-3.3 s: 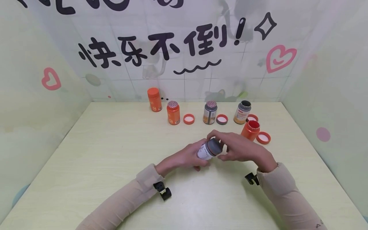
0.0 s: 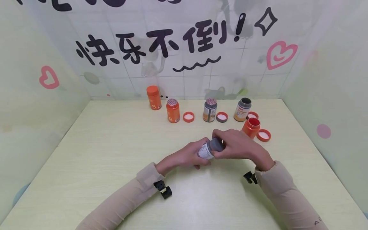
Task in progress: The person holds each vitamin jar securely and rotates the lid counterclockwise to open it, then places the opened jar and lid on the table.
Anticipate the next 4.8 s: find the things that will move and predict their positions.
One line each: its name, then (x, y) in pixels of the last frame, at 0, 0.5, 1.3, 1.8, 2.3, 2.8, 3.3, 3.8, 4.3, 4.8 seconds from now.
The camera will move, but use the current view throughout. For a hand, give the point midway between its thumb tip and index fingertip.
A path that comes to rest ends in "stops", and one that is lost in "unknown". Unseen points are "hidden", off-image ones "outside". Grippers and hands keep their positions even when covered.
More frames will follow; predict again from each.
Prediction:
gray vitamin jar with white label: (205, 152) (205, 152) (206, 152) (206, 152) (205, 150) (205, 150) (204, 148) (203, 147) (198, 141) (193, 134)
gray lid with red rim: (216, 145) (217, 145) (217, 146) (217, 146) (217, 144) (218, 143) (222, 140) (219, 132) (215, 124) (215, 126)
left hand: (206, 155) (206, 156) (207, 155) (207, 155) (206, 154) (205, 153) (204, 154) (204, 153) (201, 144) (197, 134)
right hand: (207, 148) (207, 149) (208, 150) (208, 150) (208, 148) (209, 146) (213, 143) (209, 133) (207, 124) (207, 126)

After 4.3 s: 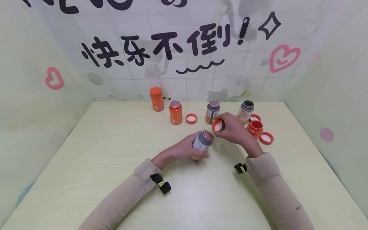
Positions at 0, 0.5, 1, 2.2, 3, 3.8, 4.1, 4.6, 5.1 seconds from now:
gray vitamin jar with white label: (201, 143) (198, 136) (207, 125) (220, 126) stops
gray lid with red rim: (218, 126) (218, 128) (223, 124) (225, 131) (227, 133) hidden hidden (233, 134) (233, 134)
orange vitamin jar: (158, 102) (158, 102) (158, 102) (158, 102) (158, 102) (158, 102) (159, 102) (156, 104) (152, 115)
orange lid: (156, 91) (156, 91) (156, 91) (156, 91) (156, 91) (156, 91) (157, 92) (153, 93) (151, 102)
left hand: (204, 146) (200, 136) (203, 120) (194, 126) (151, 114) (148, 97) (151, 96) (149, 97) (147, 106)
right hand: (210, 126) (210, 128) (215, 124) (218, 130) (220, 133) (207, 147) (199, 148) (194, 145) (193, 142)

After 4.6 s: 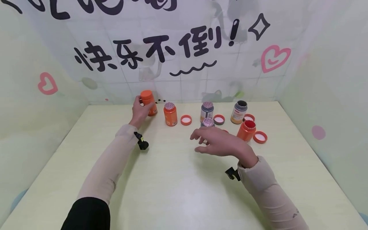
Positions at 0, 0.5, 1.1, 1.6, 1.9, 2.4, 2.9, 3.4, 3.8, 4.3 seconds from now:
orange vitamin jar: (150, 106) (146, 117) (163, 136) (179, 144) (185, 146) (187, 148) (187, 148) (186, 150) stops
orange lid: (147, 95) (144, 105) (164, 123) (184, 132) (191, 136) (193, 138) (194, 138) (192, 139) stops
left hand: (144, 100) (142, 108) (163, 127) (182, 136) (189, 142) (191, 147) (190, 147) (190, 149) stops
right hand: (188, 146) (186, 143) (184, 137) (183, 132) (185, 136) (186, 141) (189, 141) (189, 142) stops

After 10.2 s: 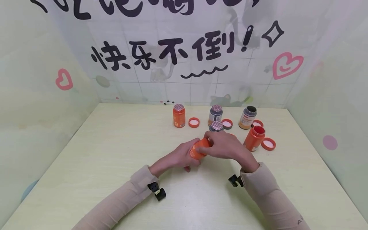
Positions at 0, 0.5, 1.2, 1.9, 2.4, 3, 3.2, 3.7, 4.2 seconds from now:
orange vitamin jar: (196, 153) (196, 153) (192, 144) (177, 131) stops
orange lid: (204, 144) (204, 144) (207, 137) (204, 135) (202, 128) (190, 131) (190, 135) (189, 139) (189, 138)
left hand: (198, 155) (198, 155) (194, 146) (177, 127) (176, 129) stops
right hand: (196, 148) (194, 144) (196, 139) (194, 135) (191, 128) (183, 131) (183, 133) (183, 140) (184, 137)

